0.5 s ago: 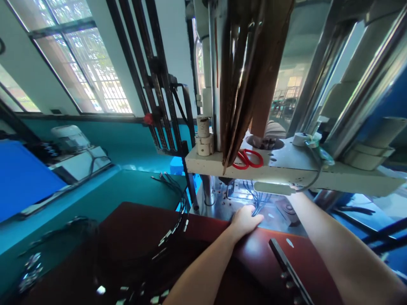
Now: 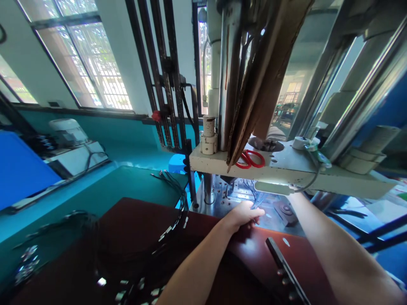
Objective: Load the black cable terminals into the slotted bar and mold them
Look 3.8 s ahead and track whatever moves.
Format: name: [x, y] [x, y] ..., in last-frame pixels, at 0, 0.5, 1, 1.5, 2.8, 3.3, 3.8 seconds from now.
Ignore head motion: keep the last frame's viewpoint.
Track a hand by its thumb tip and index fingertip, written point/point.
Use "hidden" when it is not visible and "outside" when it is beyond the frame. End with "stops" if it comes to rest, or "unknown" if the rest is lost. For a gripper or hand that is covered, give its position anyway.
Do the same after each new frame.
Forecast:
slotted metal bar: hidden [282, 194] [334, 225] outside [332, 290] stops
bundle of black cables: [251, 216] [284, 243] outside outside [169, 182] [176, 212] [170, 228]
white plastic molding runner: hidden [267, 196] [347, 289] [368, 290] hidden hidden hidden
left hand: [263, 214]/[259, 221] [282, 220]/[296, 233] outside outside [105, 117]/[120, 132] [157, 190]/[156, 183] [172, 252]/[174, 220]

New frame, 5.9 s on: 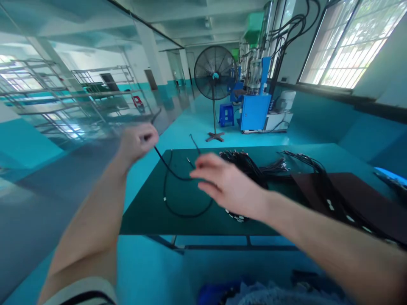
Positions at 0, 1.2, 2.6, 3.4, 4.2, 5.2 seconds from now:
left hand: [160, 138]/[157, 146] outside unknown

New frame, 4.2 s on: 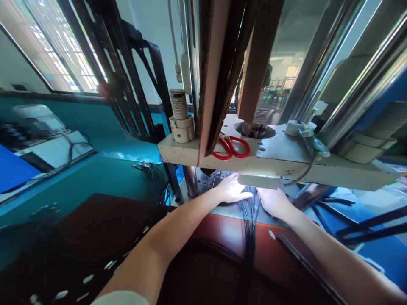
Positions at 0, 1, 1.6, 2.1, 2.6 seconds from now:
bundle of black cables: [250, 241] [251, 241] [252, 243] [232, 289] [232, 289]
left hand: [253, 194]/[255, 182] [235, 189]/[238, 176] [238, 186]/[239, 173] [220, 175]/[226, 171] [217, 180]/[231, 170]
right hand: [261, 190]/[255, 186] [252, 186]/[239, 184] unknown

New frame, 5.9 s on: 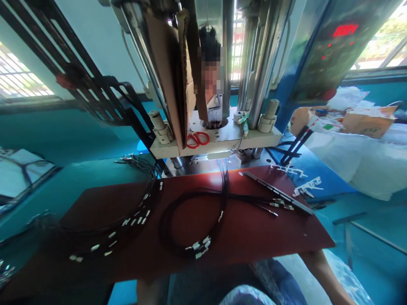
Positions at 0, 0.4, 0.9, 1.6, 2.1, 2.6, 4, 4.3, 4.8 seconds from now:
bundle of black cables: [194, 195] [194, 195] [194, 195] [253, 193] [257, 185] [241, 223] hidden hidden hidden
left hand: [160, 263]/[159, 254] [231, 299]/[236, 269] [255, 204]/[253, 199] [260, 198]/[255, 201] [257, 193]/[253, 196] [247, 237]/[244, 241] unknown

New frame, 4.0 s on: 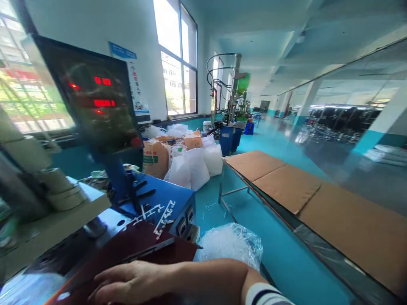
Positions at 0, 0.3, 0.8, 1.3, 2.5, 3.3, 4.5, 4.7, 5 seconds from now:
slotted metal bar: [130, 258] [130, 258] [130, 258] [138, 258] [105, 279] [110, 275] [107, 276] [107, 275] [104, 279]

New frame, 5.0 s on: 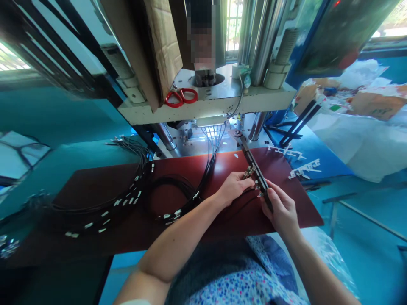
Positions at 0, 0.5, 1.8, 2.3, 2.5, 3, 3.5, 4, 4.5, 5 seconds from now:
slotted metal bar: [256, 170] [254, 171] [255, 172] [253, 171] [251, 172] [253, 174] [249, 175] [249, 175] [247, 178] [245, 178]
bundle of black cables: [243, 181] [234, 189] [223, 190] [219, 207] [206, 205] [233, 194] [229, 194] [229, 198] [227, 198] [223, 201]
left hand: [255, 182]/[251, 186] [246, 165]/[244, 172] [229, 159]/[229, 163] [229, 230]/[226, 231] [193, 194]/[191, 196] [246, 172]/[240, 175] [236, 166]/[235, 174] [243, 171]/[238, 175] [235, 168]/[230, 177] [234, 170]/[230, 177]
right hand: [268, 189]/[263, 181] [266, 188]/[262, 181] [266, 188]/[265, 181] [264, 187]/[263, 180] [264, 189]/[262, 181] [264, 190]/[262, 181] [260, 190]/[257, 181] [261, 190]/[260, 182] [261, 192]/[259, 183] [258, 194]/[255, 185]

